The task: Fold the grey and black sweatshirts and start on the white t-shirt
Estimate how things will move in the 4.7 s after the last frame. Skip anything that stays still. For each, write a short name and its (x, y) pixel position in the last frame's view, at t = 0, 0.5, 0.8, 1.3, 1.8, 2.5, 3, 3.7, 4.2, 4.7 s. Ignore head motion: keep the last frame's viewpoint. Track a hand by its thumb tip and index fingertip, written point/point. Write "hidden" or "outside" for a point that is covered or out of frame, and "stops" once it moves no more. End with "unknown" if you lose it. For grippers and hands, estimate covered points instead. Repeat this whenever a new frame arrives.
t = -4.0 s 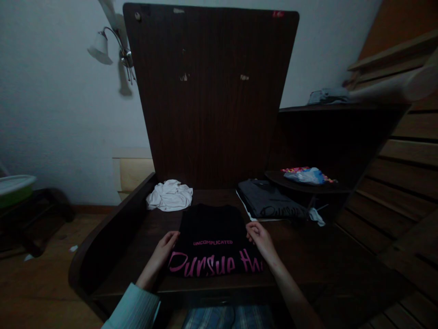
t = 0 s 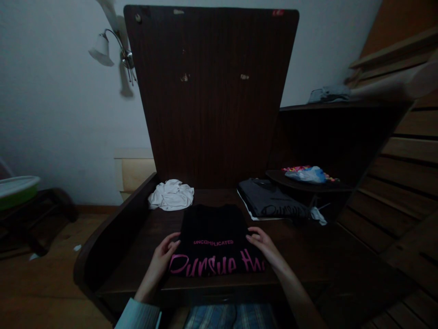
left hand: (181, 243)/(181, 234) (181, 242)/(181, 234) (180, 241)/(179, 235) (179, 240)/(179, 234) (182, 243)/(181, 233) (180, 259)/(179, 246) (185, 222)/(184, 221) (182, 222)/(182, 222) (186, 227)/(187, 221) (188, 234)/(183, 225)
right hand: (247, 236)/(248, 232) (247, 236)/(247, 232) (250, 234)/(249, 230) (251, 235)/(248, 230) (253, 239)/(249, 230) (258, 253)/(254, 239) (243, 221)/(244, 218) (247, 220)/(248, 222) (247, 224)/(244, 219) (244, 235)/(251, 237)

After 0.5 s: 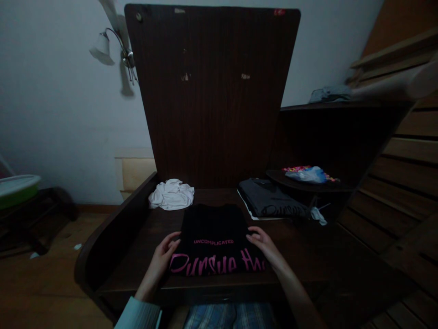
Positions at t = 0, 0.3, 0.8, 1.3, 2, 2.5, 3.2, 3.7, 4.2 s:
left hand: (182, 242)/(182, 234) (180, 240)/(179, 234) (179, 239)/(179, 233) (182, 242)/(181, 232) (180, 258)/(179, 245) (186, 222)/(184, 221) (183, 221)/(182, 222) (186, 226)/(187, 220) (188, 234)/(183, 224)
right hand: (247, 235)/(248, 231) (250, 234)/(250, 229) (251, 235)/(249, 229) (253, 239)/(249, 229) (258, 252)/(254, 238) (243, 220)/(244, 217) (247, 220)/(248, 222) (247, 224)/(244, 219) (245, 235)/(251, 236)

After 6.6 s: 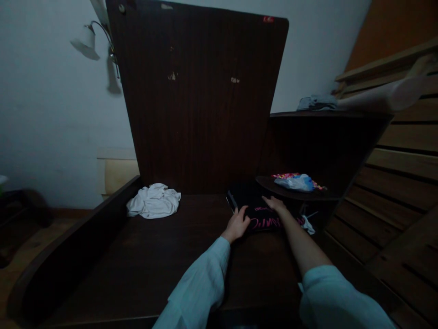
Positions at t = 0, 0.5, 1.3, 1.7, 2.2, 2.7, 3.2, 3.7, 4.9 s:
white t-shirt: (155, 201) (155, 201) (153, 199) (151, 198) (186, 223) (201, 237) (200, 243) (197, 224) (195, 250)
left hand: (248, 218)/(247, 207) (227, 212)/(232, 208) (168, 207)/(165, 200) (155, 203)/(159, 199) (179, 211)/(183, 206) (180, 213)/(181, 215) (184, 221)/(185, 220) (148, 200)/(159, 198) unknown
right hand: (263, 197)/(270, 199) (207, 227)/(203, 219) outside (191, 221)/(195, 223) (209, 214)/(207, 215) (204, 217)/(215, 204) (200, 229)/(203, 220) (215, 209)/(215, 207) (199, 221)/(200, 222)

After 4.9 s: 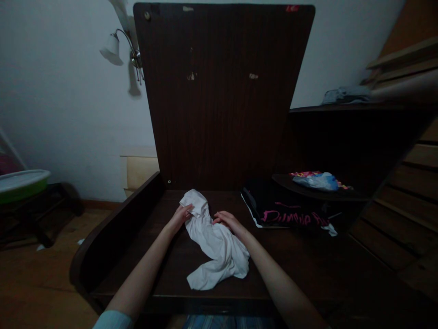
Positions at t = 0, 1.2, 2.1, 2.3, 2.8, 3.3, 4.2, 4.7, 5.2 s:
white t-shirt: (215, 241) (217, 250) (215, 255) (216, 259) (215, 259) (218, 242) (214, 246) (217, 247) (215, 232)
right hand: (217, 215)/(217, 216) (215, 218)/(215, 216) (215, 222)/(219, 221) (223, 210)/(226, 215) (219, 228)/(216, 218) (230, 210)/(236, 199) (223, 218)/(229, 226) (224, 226)/(226, 228) (240, 199)/(235, 199)

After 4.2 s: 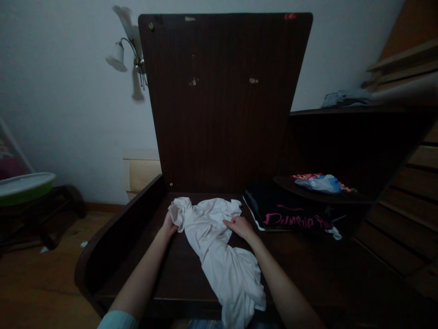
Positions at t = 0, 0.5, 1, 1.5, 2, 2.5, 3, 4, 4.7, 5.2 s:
white t-shirt: (216, 249) (219, 249) (217, 234) (212, 240) (217, 234) (220, 230) (219, 233) (210, 224) (216, 231) (219, 235)
left hand: (174, 198)/(184, 204) (195, 209)/(194, 209) (162, 199)/(174, 200) (196, 213)/(195, 214) (189, 213)/(189, 215) (190, 206)/(189, 219) (197, 211)/(196, 214) (195, 210)/(195, 208) (177, 214)/(180, 217) (152, 221)/(157, 217)
right hand: (224, 220)/(231, 228) (225, 228)/(227, 230) (241, 201)/(236, 201) (213, 228)/(212, 223) (227, 215)/(224, 217) (228, 214)/(230, 215) (222, 220)/(222, 217) (227, 211)/(227, 210) (250, 204)/(248, 203) (274, 209)/(268, 204)

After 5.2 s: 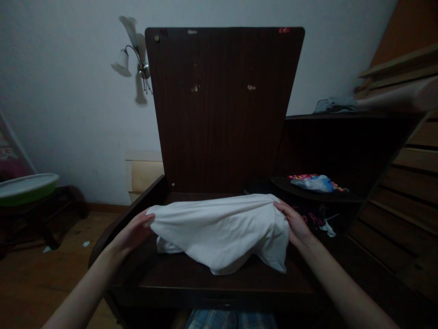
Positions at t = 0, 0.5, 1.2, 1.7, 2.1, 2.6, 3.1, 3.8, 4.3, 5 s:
white t-shirt: (220, 230) (215, 270) (227, 290) (221, 269) (217, 264) (211, 260) (209, 268) (212, 262) stops
left hand: (159, 218)/(163, 214) (171, 228)/(169, 228) (177, 260)/(181, 262) (181, 231)/(181, 234) (194, 233)/(191, 235) (176, 208)/(169, 208) (181, 220)/(183, 218) (194, 228)/(193, 217) (187, 214)/(190, 211) (176, 221)/(176, 221)
right hand: (270, 207)/(265, 202) (247, 226)/(247, 224) (242, 234)/(243, 237) (249, 205)/(245, 204) (248, 198)/(245, 199) (242, 193)/(243, 196) (225, 220)/(222, 214) (223, 225)/(230, 216) (203, 226)/(207, 216) (209, 217)/(213, 210)

